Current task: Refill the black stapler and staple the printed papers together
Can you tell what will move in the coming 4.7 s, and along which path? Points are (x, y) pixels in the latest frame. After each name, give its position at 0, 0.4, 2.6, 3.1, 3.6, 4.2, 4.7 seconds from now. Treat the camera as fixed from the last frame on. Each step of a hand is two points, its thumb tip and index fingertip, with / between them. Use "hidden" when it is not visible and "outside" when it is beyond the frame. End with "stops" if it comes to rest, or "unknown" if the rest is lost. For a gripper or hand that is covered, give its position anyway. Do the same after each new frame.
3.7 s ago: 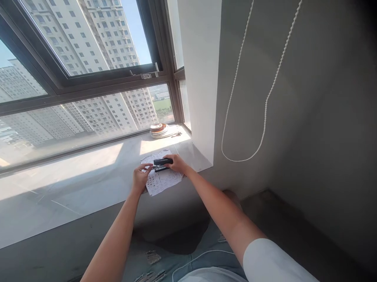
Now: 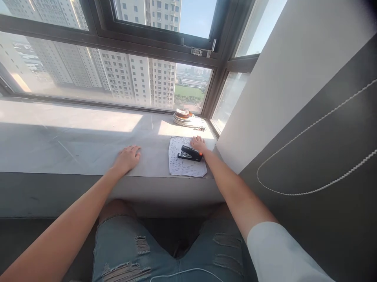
black stapler: (190, 154) (190, 154) (190, 154) (190, 154) (190, 154) (170, 151) (169, 151)
left hand: (136, 152)/(137, 147) (95, 147)/(91, 147) unknown
right hand: (191, 142)/(193, 137) (146, 140)/(148, 135) (187, 148)/(185, 150) (187, 149)/(185, 151) (185, 146)/(188, 151) (178, 155)/(183, 152) (178, 155)/(181, 151)

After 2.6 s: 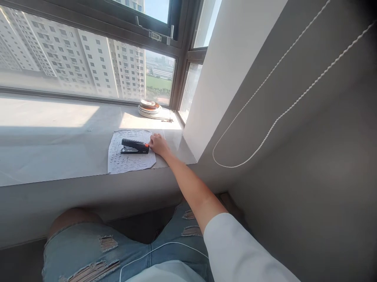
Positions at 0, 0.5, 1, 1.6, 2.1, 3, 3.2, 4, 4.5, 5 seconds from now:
right hand: (152, 140)/(151, 142) (152, 140)/(151, 143) (148, 137)/(152, 142) (142, 147)/(147, 144) (142, 148)/(145, 143) (138, 145)/(129, 144) (141, 143)/(131, 141) (142, 145)/(143, 137) stops

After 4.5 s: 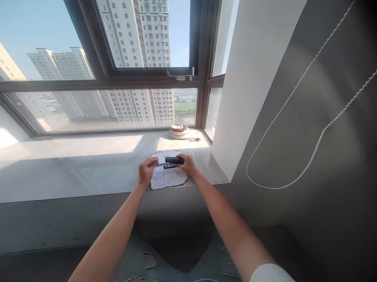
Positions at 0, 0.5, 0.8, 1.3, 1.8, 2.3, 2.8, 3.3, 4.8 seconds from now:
left hand: (159, 162)/(159, 160) (160, 163)/(162, 163) (160, 162)/(162, 159) (161, 164)/(162, 163) (161, 164)/(162, 163) (160, 163)/(162, 163) (162, 163)/(164, 163) (166, 168)/(165, 165) (140, 158)/(141, 156)
right hand: (175, 165)/(175, 159) (174, 166)/(173, 160) (174, 166)/(173, 160) (174, 165)/(174, 159) (175, 165)/(175, 158) (174, 167)/(175, 160) (174, 167)/(174, 161) (169, 168)/(170, 166) (201, 153)/(198, 154)

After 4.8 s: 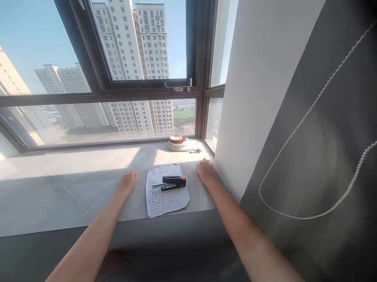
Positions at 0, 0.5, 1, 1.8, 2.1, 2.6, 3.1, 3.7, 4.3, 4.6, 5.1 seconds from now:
left hand: (136, 174)/(137, 172) (136, 183)/(140, 180) (135, 179)/(140, 179) (157, 183)/(159, 178) (160, 185)/(162, 184) (160, 186)/(162, 184) (163, 189)/(164, 184) (164, 189)/(164, 185) (164, 190)/(164, 189) stops
right hand: (203, 167)/(200, 167) (201, 168)/(197, 170) (188, 171)/(184, 173) (177, 183)/(175, 179) (178, 183)/(176, 178) (178, 183)/(176, 177) (182, 178)/(179, 174) (179, 183)/(175, 178) stops

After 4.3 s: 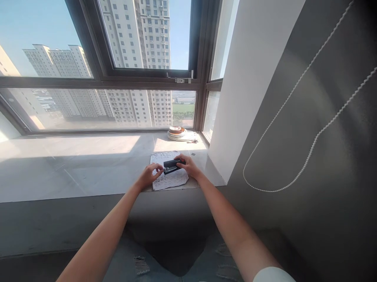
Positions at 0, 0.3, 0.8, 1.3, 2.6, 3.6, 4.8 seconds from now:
left hand: (163, 170)/(163, 171) (163, 171)/(163, 171) (164, 172)/(162, 172) (163, 171)/(163, 171) (160, 166)/(161, 166) (159, 166)/(161, 165) (156, 165)/(158, 167)

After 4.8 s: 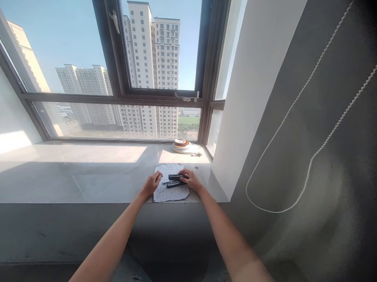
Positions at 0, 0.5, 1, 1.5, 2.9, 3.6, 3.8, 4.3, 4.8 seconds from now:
black stapler: (176, 180) (176, 180) (176, 180) (175, 181) (175, 179) (176, 180) (176, 180) (184, 186) (196, 187)
left hand: (161, 176)/(162, 178) (160, 178)/(162, 179) (162, 179)/(163, 179) (165, 178)/(166, 178) (168, 182)/(167, 181) (168, 183)/(167, 184) (171, 180)/(170, 182) (150, 179)/(150, 179) (150, 179)/(150, 179)
right hand: (180, 179)/(179, 175) (181, 179)/(179, 175) (180, 178)/(179, 175) (180, 179)/(178, 176) (178, 181)/(177, 176) (179, 179)/(177, 175) (179, 179)/(177, 175) (187, 187)/(185, 182) (202, 168)/(200, 169)

